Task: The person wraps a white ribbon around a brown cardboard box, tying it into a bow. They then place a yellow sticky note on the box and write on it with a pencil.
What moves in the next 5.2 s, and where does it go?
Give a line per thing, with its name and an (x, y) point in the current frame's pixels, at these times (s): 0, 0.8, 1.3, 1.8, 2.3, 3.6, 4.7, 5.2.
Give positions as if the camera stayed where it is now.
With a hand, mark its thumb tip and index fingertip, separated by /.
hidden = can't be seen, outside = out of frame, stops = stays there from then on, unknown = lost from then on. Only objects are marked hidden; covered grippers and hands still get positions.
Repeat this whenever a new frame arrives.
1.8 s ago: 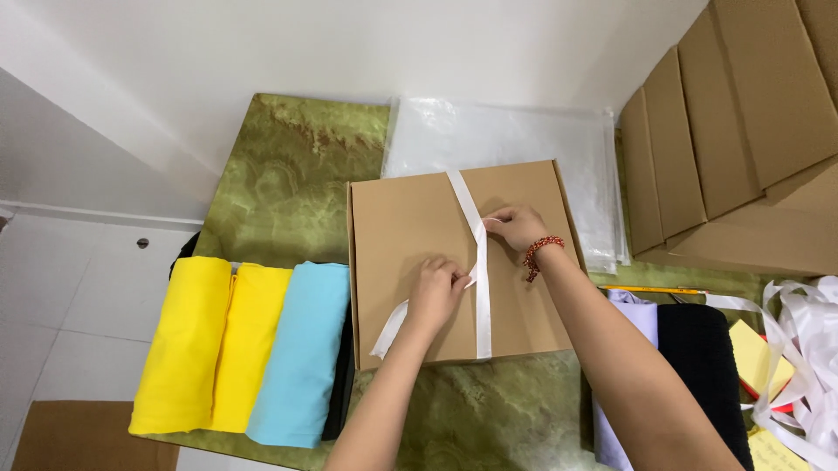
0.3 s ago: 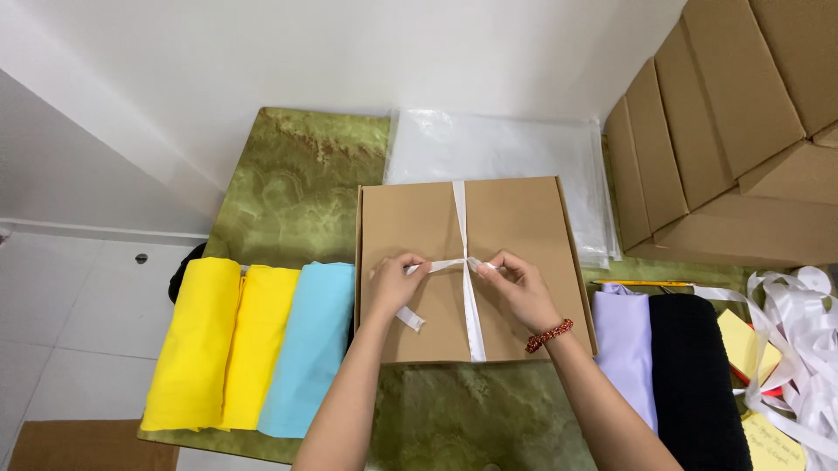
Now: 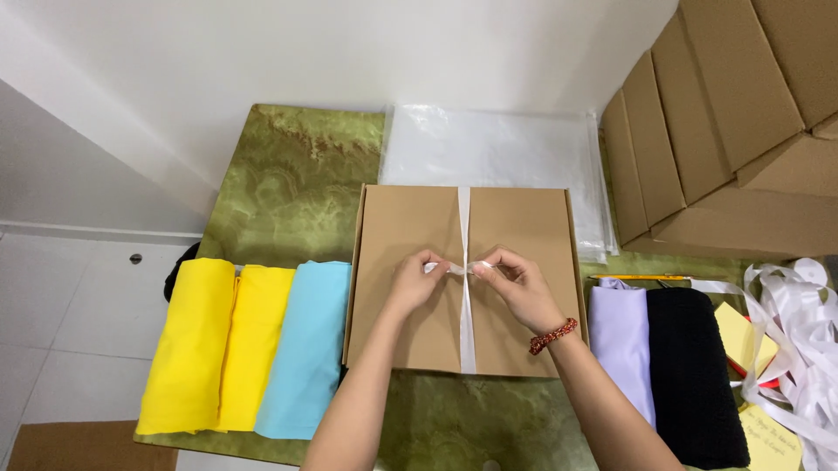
left hand: (447, 265)/(445, 266) (474, 267)/(472, 267) (483, 272)/(482, 269) (474, 272)/(471, 267) (479, 277)/(475, 271) (433, 265)/(431, 263) (449, 281)/(445, 267) (475, 344)/(456, 333)
right hand: (474, 269)/(477, 276) (490, 241)/(486, 242) (494, 240)/(489, 241) (550, 270)/(556, 267) (464, 256)/(471, 278) (483, 288)/(466, 282) (490, 291)/(466, 284) (482, 285)/(474, 256)

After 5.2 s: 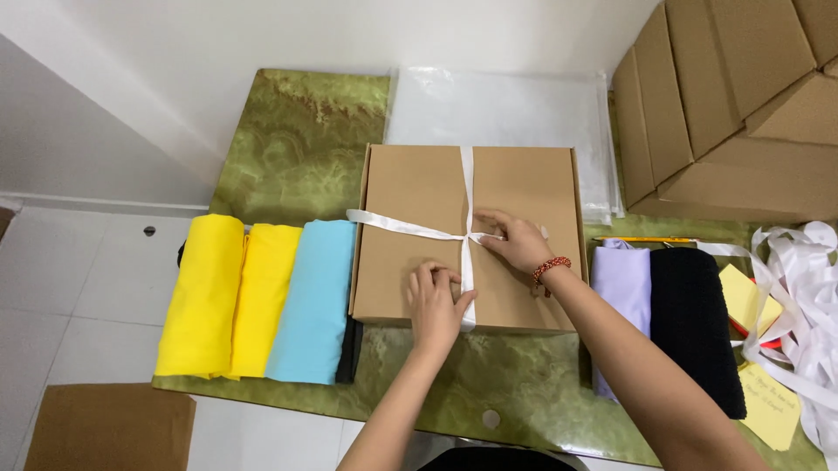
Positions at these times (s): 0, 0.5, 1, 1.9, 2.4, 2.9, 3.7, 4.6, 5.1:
white ribbon: (467, 237) (466, 243) (467, 258) (462, 253) (462, 257) (472, 242) (478, 217) (474, 225) (474, 230)
left hand: (473, 295)/(454, 284) (468, 323)/(461, 320) (471, 350)/(463, 351) (470, 361)/(464, 360) (474, 371)/(466, 367) (465, 326)/(452, 333) (418, 226)/(416, 224) (392, 232)/(392, 229) (416, 229)/(420, 217)
right hand: (482, 240)/(474, 212) (477, 241)/(481, 234) (472, 249)/(476, 244) (473, 251)/(475, 245) (476, 254)/(476, 248) (483, 229)/(488, 232) (488, 206)/(490, 205) (490, 253)/(478, 212) (506, 259)/(479, 236)

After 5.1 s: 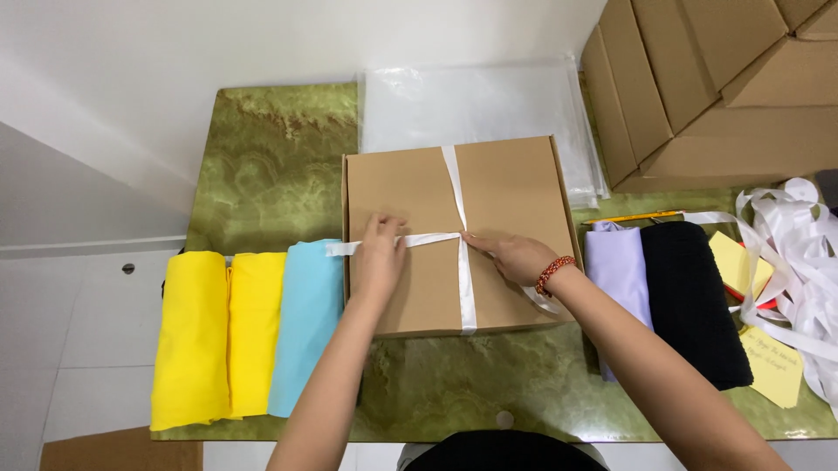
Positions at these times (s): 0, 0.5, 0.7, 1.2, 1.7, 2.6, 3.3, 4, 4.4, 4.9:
left hand: (403, 242)/(406, 229) (469, 246)/(462, 235) (465, 244)/(464, 237) (465, 245)/(467, 240) (465, 246)/(465, 242) (456, 245)/(453, 241) (438, 249)/(437, 243) (440, 248)/(433, 250) (431, 242)/(422, 246) (426, 242)/(416, 246)
right hand: (498, 261)/(468, 240) (494, 263)/(469, 240) (494, 267)/(471, 240) (539, 258)/(544, 230) (477, 246)/(486, 244) (485, 236)/(482, 237) (477, 242)/(464, 234) (477, 252)/(461, 245) (482, 235)/(486, 235) (491, 236)/(500, 239)

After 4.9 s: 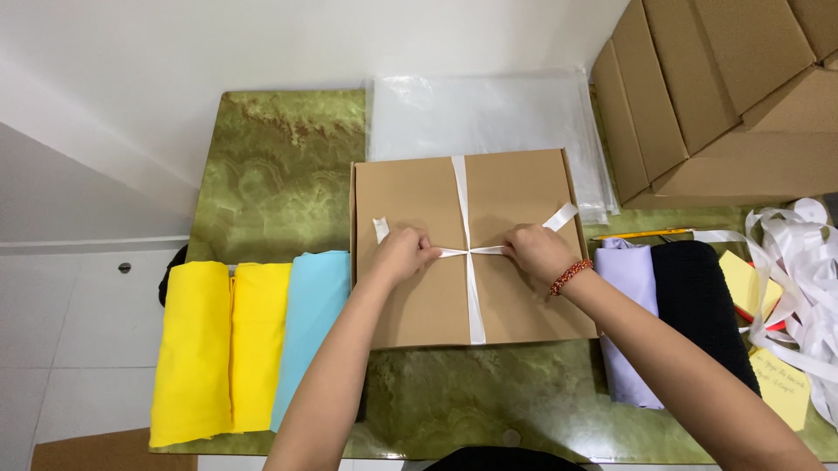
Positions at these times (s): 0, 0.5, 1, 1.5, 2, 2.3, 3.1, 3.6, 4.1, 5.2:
left hand: (437, 255)/(427, 259) (435, 255)/(424, 263) (434, 255)/(426, 261) (434, 259)/(423, 265) (440, 248)/(438, 254) (435, 247)/(432, 255) (475, 220)/(477, 239) (485, 237)/(487, 246) (484, 238)/(487, 246) (482, 244)/(490, 233)
right hand: (504, 251)/(513, 253) (500, 245)/(505, 250) (504, 247)/(508, 250) (506, 241)/(510, 247) (507, 240)/(505, 253) (492, 244)/(497, 258) (480, 260)/(480, 272) (515, 256)/(513, 263) (505, 264)/(517, 251) (503, 274)/(500, 270)

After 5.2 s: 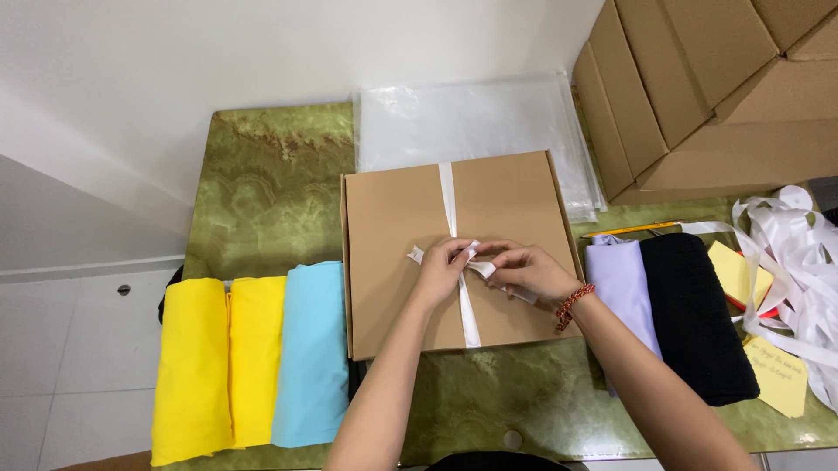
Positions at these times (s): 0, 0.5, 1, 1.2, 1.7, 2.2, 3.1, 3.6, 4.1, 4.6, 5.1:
left hand: (466, 250)/(474, 239) (463, 257)/(475, 244) (469, 268)/(477, 242) (470, 266)/(478, 240) (463, 257)/(475, 246) (462, 245)/(471, 240) (467, 244)/(474, 239) (470, 252)/(474, 260) (465, 275)/(466, 272) (467, 267)/(472, 263) (462, 264)/(467, 263)
right hand: (486, 280)/(483, 276) (468, 260)/(461, 250) (469, 256)/(479, 239) (472, 254)/(488, 239) (471, 252)/(483, 238) (467, 252)/(482, 242) (469, 261)/(470, 245) (470, 262)/(470, 249) (472, 264)/(475, 251) (473, 260)/(475, 248) (471, 254)/(471, 252)

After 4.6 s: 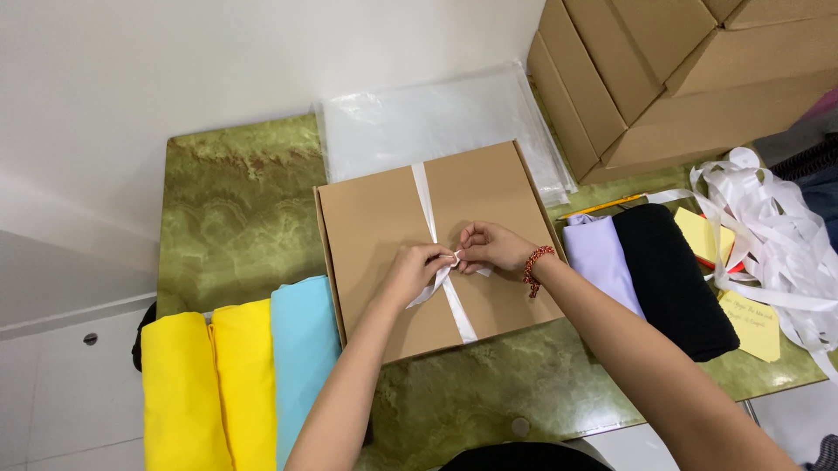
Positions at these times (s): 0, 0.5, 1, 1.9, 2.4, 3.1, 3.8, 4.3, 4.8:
left hand: (454, 263)/(458, 259) (448, 261)/(453, 259) (446, 262)/(452, 258) (444, 264)/(450, 259) (440, 263)/(442, 258) (442, 263)/(446, 257) (425, 255)/(426, 258) (413, 257)/(414, 250) (424, 265)/(432, 259)
right hand: (458, 255)/(459, 243) (455, 250)/(455, 248) (452, 258)/(449, 253) (450, 261)/(445, 254) (448, 259)/(447, 255) (444, 260)/(445, 257) (463, 248)/(464, 246) (472, 243)/(469, 236) (459, 244)/(460, 236)

